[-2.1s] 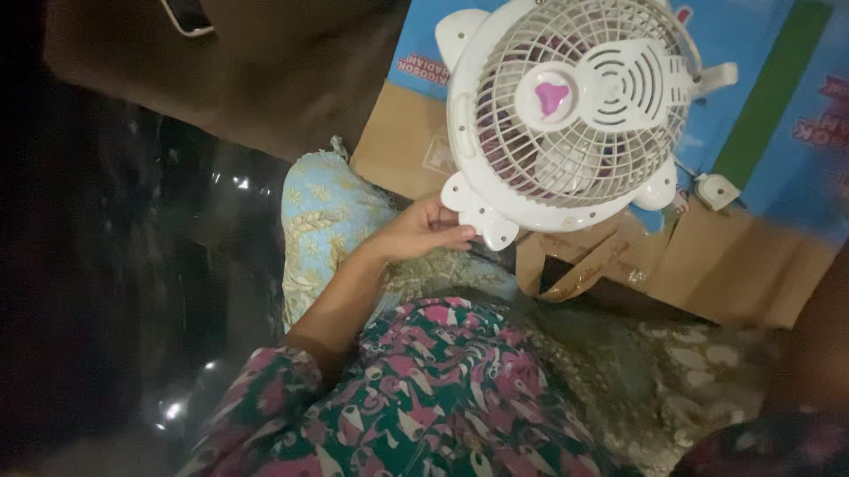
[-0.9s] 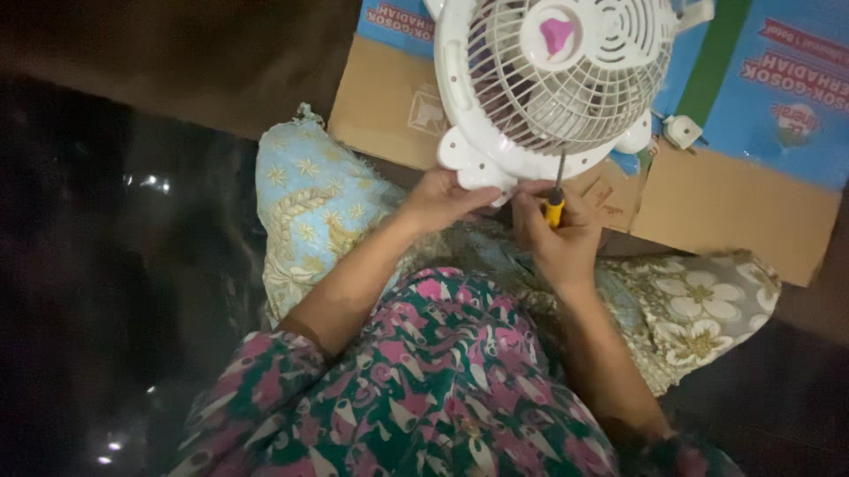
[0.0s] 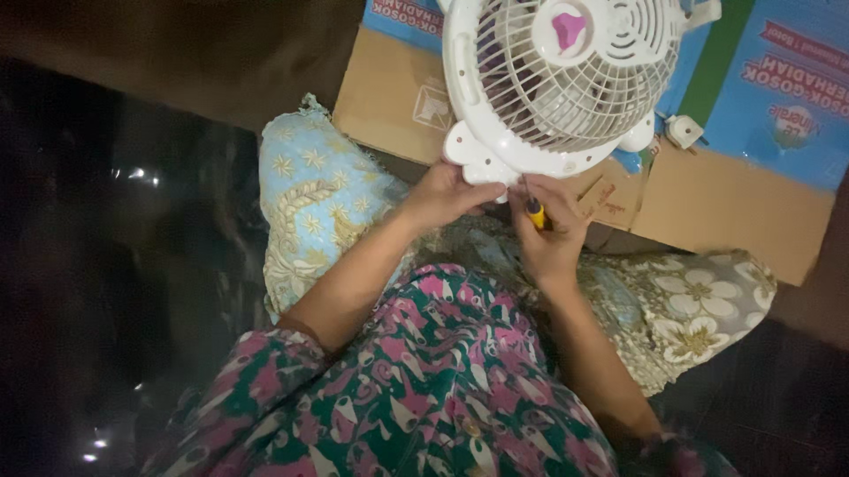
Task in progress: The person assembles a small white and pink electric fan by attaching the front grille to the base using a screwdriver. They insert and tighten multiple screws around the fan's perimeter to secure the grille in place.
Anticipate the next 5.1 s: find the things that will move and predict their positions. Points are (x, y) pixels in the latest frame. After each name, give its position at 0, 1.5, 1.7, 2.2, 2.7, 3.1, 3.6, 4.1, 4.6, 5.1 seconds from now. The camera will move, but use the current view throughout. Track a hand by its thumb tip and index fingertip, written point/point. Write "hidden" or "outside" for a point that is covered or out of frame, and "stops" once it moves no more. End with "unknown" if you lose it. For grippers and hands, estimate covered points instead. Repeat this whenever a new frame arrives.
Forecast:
yellow-handled screwdriver: (533, 207) (537, 197) (543, 195) (534, 185) (535, 185) (535, 185) (543, 185) (573, 210) (551, 200) (536, 187)
right hand: (516, 200)/(525, 183) (522, 199)/(538, 183) (524, 198)/(539, 187) (516, 191)/(532, 181) (520, 190)/(526, 183) (522, 192)/(529, 185) (534, 194)/(536, 193) (583, 234)/(580, 200) (572, 225)/(573, 200) (585, 206)/(566, 179)

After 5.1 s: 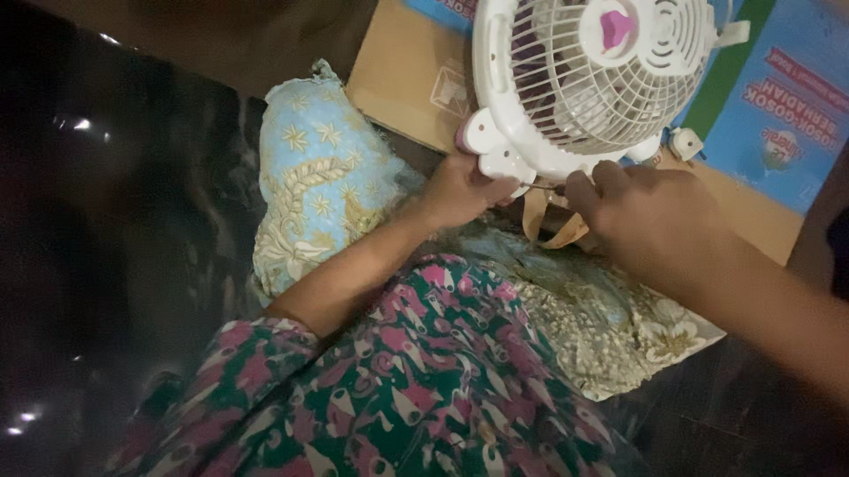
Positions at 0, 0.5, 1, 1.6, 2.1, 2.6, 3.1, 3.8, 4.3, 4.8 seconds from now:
yellow-handled screwdriver: (560, 191) (569, 192) (564, 188) (568, 188) (578, 185) (569, 188) (562, 187) (575, 182) (568, 190) (565, 188)
left hand: (512, 184)/(514, 171) (513, 184)/(511, 140) (512, 182)/(505, 134) (516, 182)/(517, 169) (512, 179)/(513, 161) (512, 182)/(511, 157) (514, 179)/(516, 165) (515, 179)/(517, 162) (514, 180)/(517, 160) (514, 180)/(515, 155)
right hand: (608, 216)/(592, 186) (597, 204)/(586, 156) (570, 164)/(585, 156) (606, 216)/(603, 197) (612, 212)/(609, 157) (573, 176)/(614, 205) (629, 210)/(588, 172) (635, 208)/(614, 172) (576, 184)/(594, 221) (621, 205)/(586, 167)

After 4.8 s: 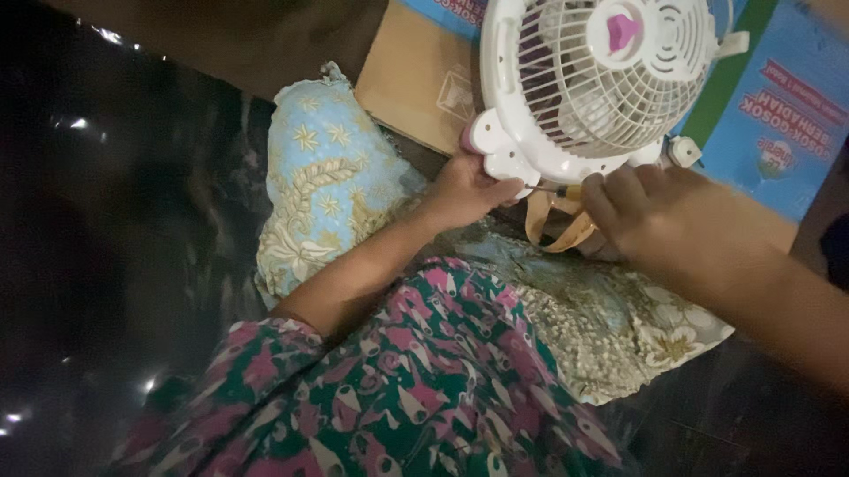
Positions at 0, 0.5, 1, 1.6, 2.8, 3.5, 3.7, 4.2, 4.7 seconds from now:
yellow-handled screwdriver: (570, 192) (573, 194) (571, 193) (591, 198) (565, 193) (577, 196) (562, 191) (580, 188) (563, 193)
right hand: (626, 211)/(593, 172) (583, 190)/(598, 199) (598, 240)/(617, 201) (628, 238)/(636, 175) (627, 203)/(585, 170) (600, 234)/(597, 189) (620, 218)/(580, 179) (600, 163)/(607, 176) (617, 212)/(613, 195)

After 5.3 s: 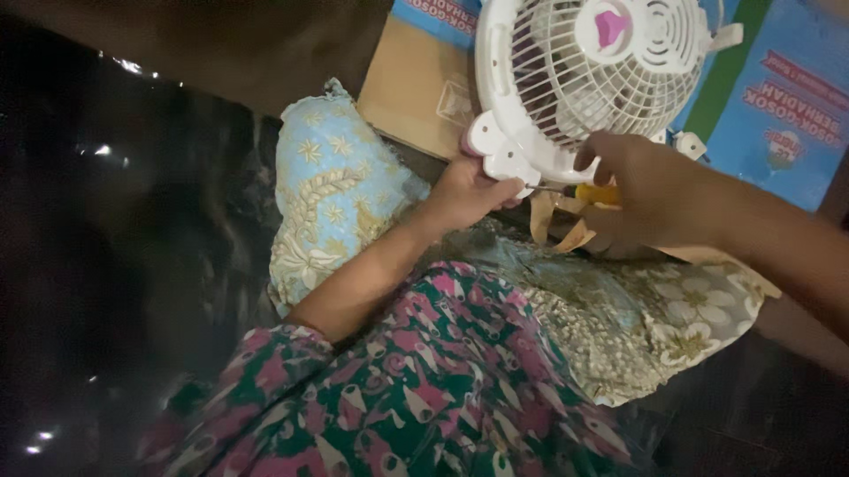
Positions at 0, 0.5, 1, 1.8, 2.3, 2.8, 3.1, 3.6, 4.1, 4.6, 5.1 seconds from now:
white and pink electric fan: (592, 74) (592, 71) (602, 64) (653, 37) (653, 37) (653, 37) (653, 37) (653, 37) (630, 30) (599, 31) (584, 33)
yellow-handled screwdriver: (581, 192) (562, 188) (698, 136) outside outside outside outside (815, 9) outside (553, 118) (506, 115)
left hand: (517, 185)/(518, 155) (516, 180)/(520, 168) (520, 184)/(524, 173) (485, 136)/(483, 117) (499, 141)/(500, 113) (492, 133)/(492, 108) (481, 132)/(482, 103) (480, 133)/(482, 109) (488, 135)/(484, 96) (488, 140)/(486, 111) (492, 141)/(492, 116)
right hand: (586, 216)/(583, 169) (594, 223)/(597, 201) (618, 225)/(651, 261) (842, 72)/(833, 83) (815, 50)/(816, 60) unknown

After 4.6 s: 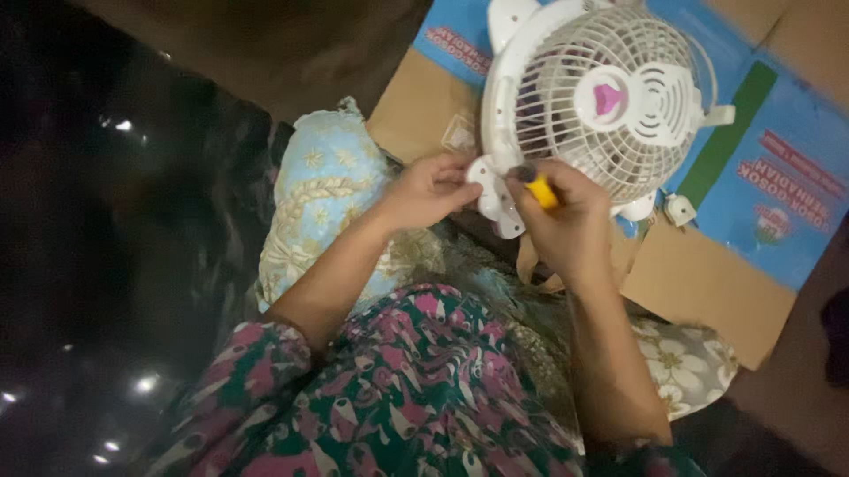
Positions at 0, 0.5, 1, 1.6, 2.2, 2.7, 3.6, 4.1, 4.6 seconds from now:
white and pink electric fan: (588, 114) (575, 112) (572, 114) (575, 114) (573, 108) stops
yellow-handled screwdriver: (535, 184) (494, 174) (499, 184) (494, 189) (543, 185) (517, 181) (533, 165) (517, 170) (517, 162)
left hand: (478, 191)/(480, 164) (481, 192)/(486, 169) (481, 191)/(483, 175) (481, 193)/(482, 182) (483, 187)/(488, 174) stops
right hand: (519, 187)/(525, 180) (486, 180)/(489, 169) (496, 193)/(492, 169) (490, 202)/(487, 176) (552, 205)/(547, 180) (529, 197)/(524, 180) (541, 189)/(554, 136) (534, 180)/(554, 168) (561, 169)/(537, 149)

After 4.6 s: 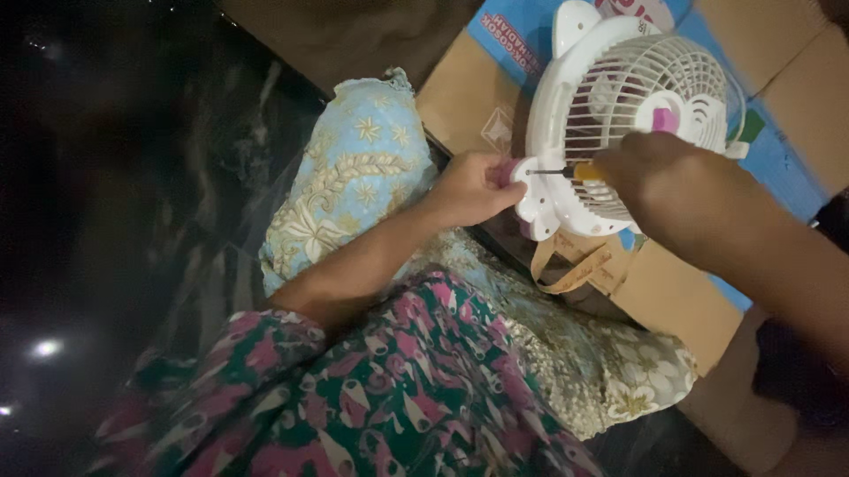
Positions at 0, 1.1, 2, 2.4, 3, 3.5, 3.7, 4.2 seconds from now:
yellow-handled screwdriver: (580, 172) (586, 182) (586, 179) (574, 183) (596, 181) (577, 190) (585, 179) (571, 180)
right hand: (626, 188)/(605, 164) (610, 207)/(627, 153) (597, 181)/(610, 169) (617, 200)/(611, 171) (620, 203)/(634, 161) (592, 204)/(636, 215) (589, 166)/(610, 203) (588, 196)/(596, 176)

